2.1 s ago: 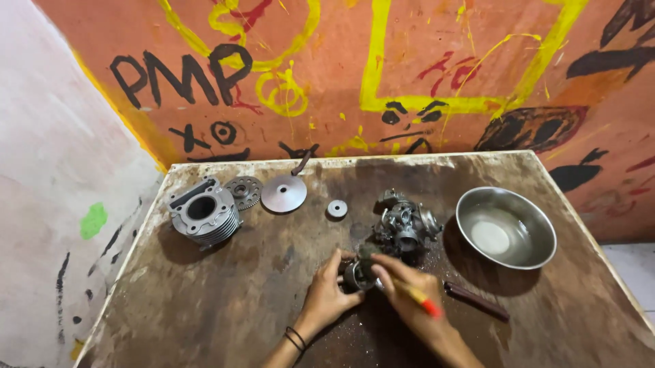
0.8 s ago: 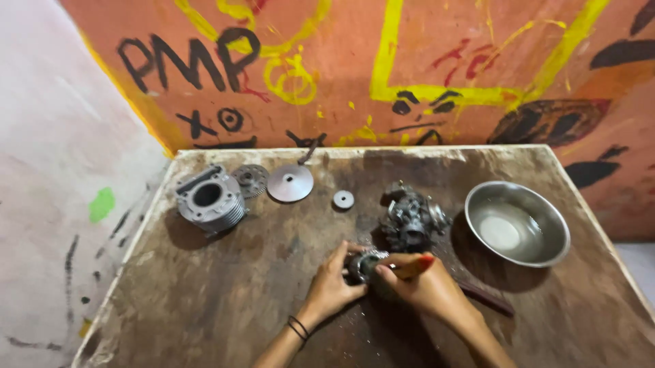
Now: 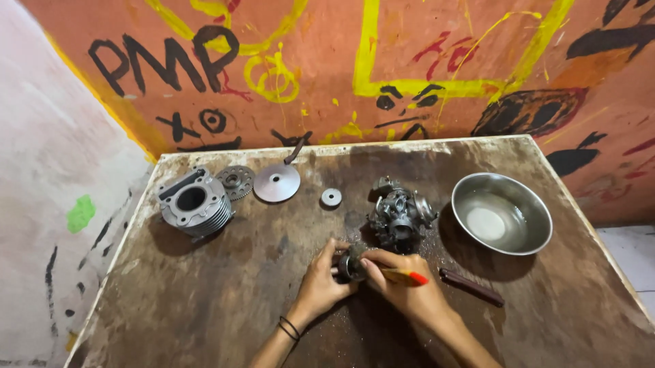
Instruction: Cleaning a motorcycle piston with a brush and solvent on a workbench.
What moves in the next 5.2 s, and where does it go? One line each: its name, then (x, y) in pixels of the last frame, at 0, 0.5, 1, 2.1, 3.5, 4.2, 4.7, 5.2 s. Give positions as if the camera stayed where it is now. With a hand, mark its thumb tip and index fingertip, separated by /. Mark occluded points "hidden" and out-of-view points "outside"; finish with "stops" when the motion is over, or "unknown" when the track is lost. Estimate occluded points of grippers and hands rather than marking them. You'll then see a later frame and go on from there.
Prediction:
right hand: (365, 268)/(364, 262) (366, 283)/(360, 275) (365, 282)/(363, 275) (362, 277)/(359, 272) (360, 271)/(358, 266) (366, 273)/(364, 268) (373, 271)/(374, 266) (370, 277)/(372, 274)

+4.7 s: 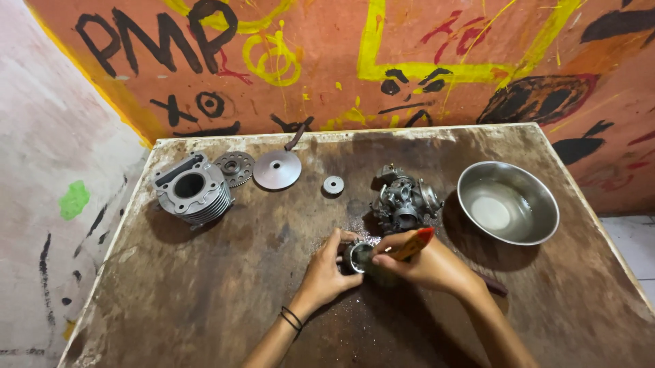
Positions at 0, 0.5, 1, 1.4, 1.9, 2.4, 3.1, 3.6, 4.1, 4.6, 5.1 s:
right hand: (375, 257)/(376, 252) (372, 263)/(374, 259) (369, 262)/(368, 257) (368, 253)/(367, 247) (368, 251)/(369, 247) (375, 257)/(378, 254) (372, 252)/(370, 245) (366, 251)/(363, 246) (366, 255)/(362, 246) (375, 271)/(368, 264) (383, 278)/(376, 270)

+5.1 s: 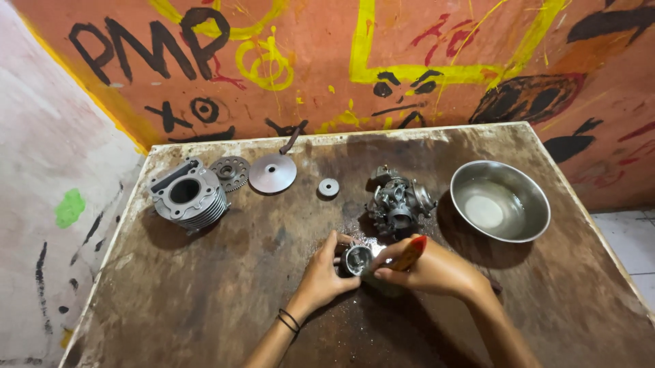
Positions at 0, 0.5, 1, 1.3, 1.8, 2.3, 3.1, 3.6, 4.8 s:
paintbrush with red-tipped yellow handle: (402, 262) (400, 251) (396, 252) (395, 255) (404, 253) (404, 251) (394, 245) (402, 243) (404, 244)
left hand: (360, 278)/(351, 242) (362, 276)/(351, 240) (362, 275)/(351, 240) (361, 276)/(352, 241) (367, 281)/(367, 246) (372, 283)/(366, 248) (371, 281)/(361, 248) (371, 281)/(365, 247) (369, 280)/(370, 246)
right hand: (380, 277)/(373, 270) (376, 262)/(370, 255) (376, 261)/(372, 255) (376, 261)/(373, 253) (382, 265)/(382, 258) (386, 264)/(386, 259) (373, 244)/(376, 240) (378, 247)/(379, 243) (382, 246)/(384, 245)

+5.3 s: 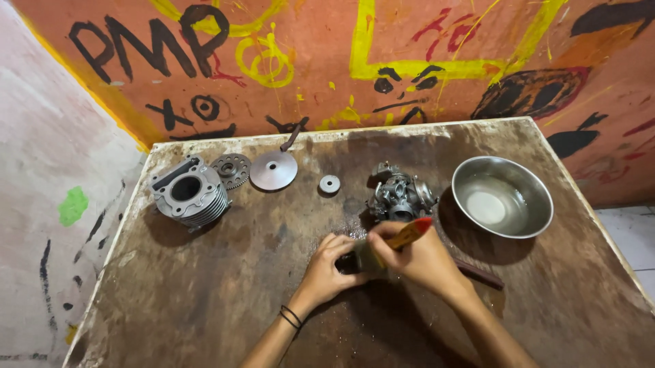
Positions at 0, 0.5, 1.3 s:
right hand: (371, 243)/(374, 242) (371, 250)/(371, 247) (381, 248)/(385, 249)

